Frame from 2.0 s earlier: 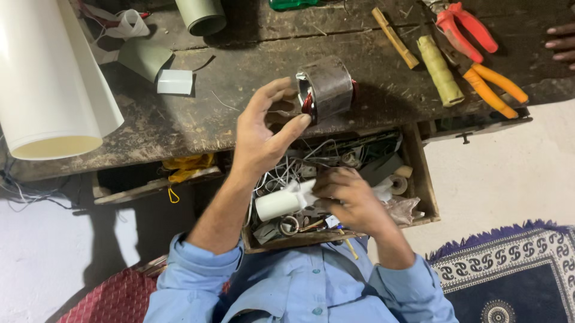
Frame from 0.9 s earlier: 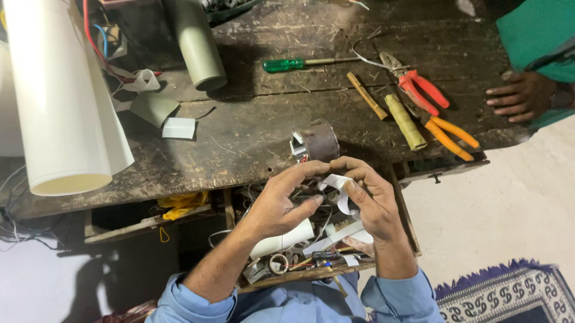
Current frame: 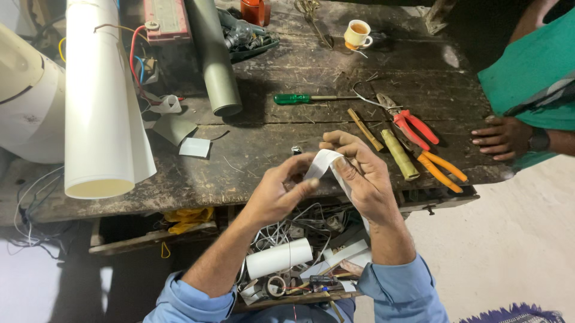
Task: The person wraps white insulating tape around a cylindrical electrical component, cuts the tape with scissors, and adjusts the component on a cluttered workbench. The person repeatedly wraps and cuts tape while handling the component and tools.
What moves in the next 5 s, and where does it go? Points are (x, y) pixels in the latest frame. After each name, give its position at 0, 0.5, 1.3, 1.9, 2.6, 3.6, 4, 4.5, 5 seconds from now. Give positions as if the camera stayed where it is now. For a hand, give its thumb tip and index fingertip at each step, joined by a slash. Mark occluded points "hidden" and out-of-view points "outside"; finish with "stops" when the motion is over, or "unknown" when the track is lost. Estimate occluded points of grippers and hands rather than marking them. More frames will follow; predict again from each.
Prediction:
white insulating tape strip: (325, 161) (348, 164) (307, 188) (307, 206) (306, 208) (312, 199) (306, 192) (301, 186) (297, 180)
left hand: (315, 182)/(317, 162) (312, 182)/(317, 162) (302, 191)/(306, 158) (300, 197)/(300, 167) (305, 199)/(306, 169) (286, 178)/(286, 164) (284, 177)/(288, 168) (285, 179)/(286, 172) (292, 173)/(286, 166)
right hand: (337, 161)/(331, 159) (390, 168)/(402, 143) (308, 190)/(305, 182) (306, 204)/(304, 195) (309, 213)/(308, 201) (312, 204)/(317, 206) (305, 199)/(311, 203) (299, 193)/(306, 196) (295, 189)/(302, 193)

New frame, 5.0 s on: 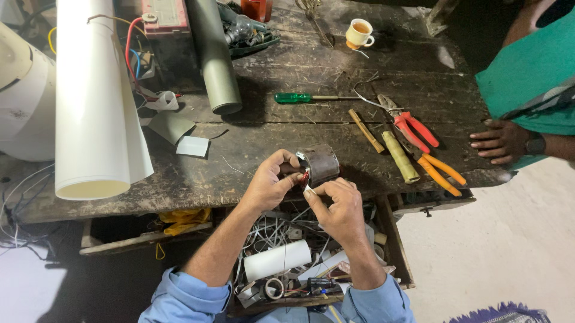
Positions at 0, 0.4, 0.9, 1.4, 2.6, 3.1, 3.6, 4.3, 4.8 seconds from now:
white insulating tape strip: (307, 184) (309, 189) (277, 185) (303, 190) (321, 195) (310, 192) (308, 193) (302, 200) (302, 202)
left hand: (301, 176)/(296, 168) (283, 171)/(273, 160) (233, 188)/(218, 174) (308, 242)/(305, 231) (310, 210)/(320, 199) (303, 211)/(308, 204) (300, 212)/(307, 204) (277, 184)/(283, 178) (296, 181)/(302, 180)
right hand: (307, 193)/(314, 197) (308, 202)/(317, 199) (305, 213)/(313, 194) (306, 255)/(306, 214) (330, 205)/(330, 201) (315, 199)/(314, 196) (313, 198)/(313, 196) (305, 191)/(307, 191) (302, 192)/(306, 192)

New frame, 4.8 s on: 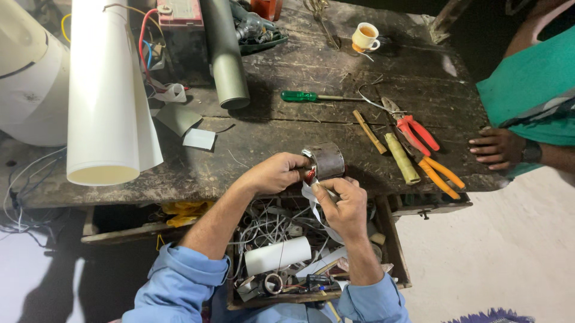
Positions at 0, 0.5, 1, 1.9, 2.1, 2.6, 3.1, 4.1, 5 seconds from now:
cylindrical metal motor stator: (324, 161) (320, 156) (322, 162) (312, 155) (307, 160) (291, 147) (284, 135) (293, 138) (300, 155)
white insulating tape strip: (313, 196) (307, 175) (300, 171) (309, 170) (339, 183) (286, 144) (281, 136) (292, 135) (296, 135)
left hand: (307, 176)/(313, 176) (282, 151)/(285, 157) (265, 144)/(269, 149) (278, 147)/(281, 155) (292, 166)/(293, 156) (280, 163)/(280, 161) (276, 160)/(274, 151) (298, 145)/(284, 161) (262, 151)/(274, 145)
right hand: (315, 186)/(318, 187) (312, 195)/(328, 188) (312, 200)/(311, 198) (342, 163)/(329, 170) (322, 139)/(316, 150) (297, 100)/(298, 115) (298, 86)/(302, 103) (308, 86)/(309, 106) (304, 101)/(297, 112)

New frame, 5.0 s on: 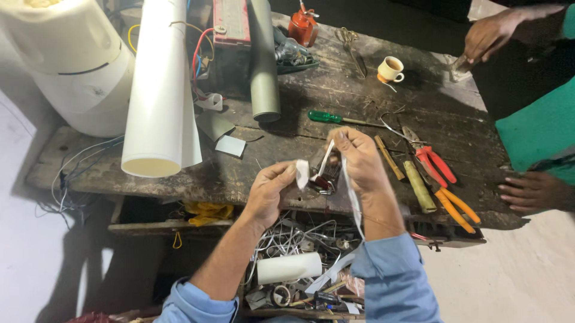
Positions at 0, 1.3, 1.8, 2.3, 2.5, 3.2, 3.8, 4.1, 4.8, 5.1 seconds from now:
cylindrical metal motor stator: (324, 178) (325, 167) (330, 175) (327, 176) (327, 176) (327, 176) (327, 176) (327, 176) (311, 173) (309, 171)
white insulating tape strip: (327, 160) (342, 202) (338, 209) (338, 208) (338, 206) (328, 187) (327, 192) (322, 194) (318, 186) (317, 187)
left hand: (295, 170)/(305, 166) (317, 176)/(314, 172) (322, 182)/(320, 181) (323, 182)/(320, 181) (318, 181)/(319, 179) (312, 190)/(318, 180) (297, 190)/(308, 185) (293, 203)/(303, 201) (302, 186)/(307, 191) (299, 188)/(303, 194)
right hand: (338, 132)/(329, 140) (331, 188)/(327, 180) (335, 164)/(320, 149) (332, 172)/(330, 168) (330, 166)/(333, 164) (336, 153)/(336, 150) (328, 151)/(333, 146) (335, 143)/(341, 141) (313, 134)/(315, 129) (306, 136)/(305, 129)

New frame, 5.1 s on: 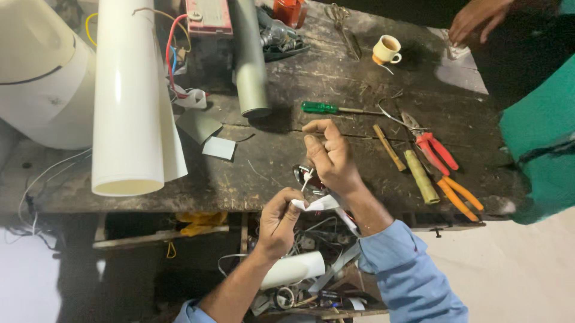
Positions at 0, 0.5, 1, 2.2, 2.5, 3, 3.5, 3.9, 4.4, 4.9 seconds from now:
cylindrical metal motor stator: (309, 178) (311, 185) (307, 174) (303, 167) (306, 169) (324, 202) (323, 212) (323, 212) (323, 212) (322, 201)
white insulating tape strip: (321, 204) (327, 199) (308, 191) (307, 187) (308, 190) (332, 219) (331, 222) (360, 217) (307, 184) (312, 180)
left hand: (300, 206)/(306, 211) (287, 171)/(295, 171) (278, 176)/(287, 181) (285, 186)/(290, 191) (284, 187)/(289, 191) (305, 183)/(306, 166) (315, 176)/(315, 168) (311, 192)/(309, 186) (292, 183)/(299, 164) (298, 181)/(302, 176)
right hand: (305, 145)/(303, 136) (320, 188)/(317, 180) (297, 147)/(302, 160) (304, 122)/(309, 138) (306, 120)/(311, 136) (317, 155)/(312, 160) (319, 199)/(307, 161) (316, 182)/(301, 171) (316, 184)/(319, 175) (325, 185)/(321, 171)

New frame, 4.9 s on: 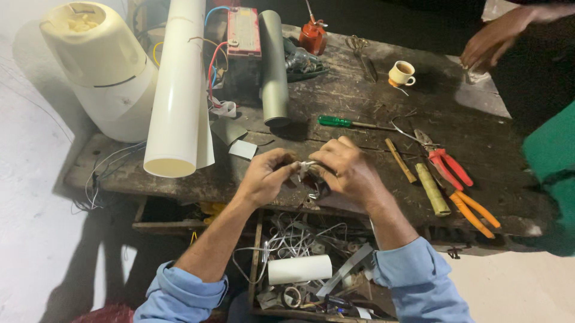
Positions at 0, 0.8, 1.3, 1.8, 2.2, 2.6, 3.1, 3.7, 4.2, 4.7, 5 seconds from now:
cylindrical metal motor stator: (311, 181) (301, 174) (305, 174) (314, 185) (320, 177) stops
white insulating tape strip: (306, 167) (316, 157) (295, 152) (345, 201) (337, 221) (330, 226) (342, 225) (346, 197) (339, 200) stops
left hand: (296, 168)/(300, 166) (280, 158)/(283, 171) (268, 158)/(277, 173) (297, 169)/(305, 170) (282, 172)/(286, 175) (291, 205)/(286, 191) (297, 206)/(288, 194) (289, 186)/(282, 174) (288, 242)/(283, 239) (259, 207)/(256, 206) (257, 207)/(254, 204)
right hand: (316, 170)/(313, 158) (319, 118)/(316, 131) (307, 108)/(311, 122) (324, 156)/(324, 160) (437, 189)/(438, 186) (461, 253)/(465, 253) outside/(354, 319) (369, 266)/(372, 242) (343, 299)/(338, 292) (402, 232)/(413, 213) (424, 182)/(428, 174)

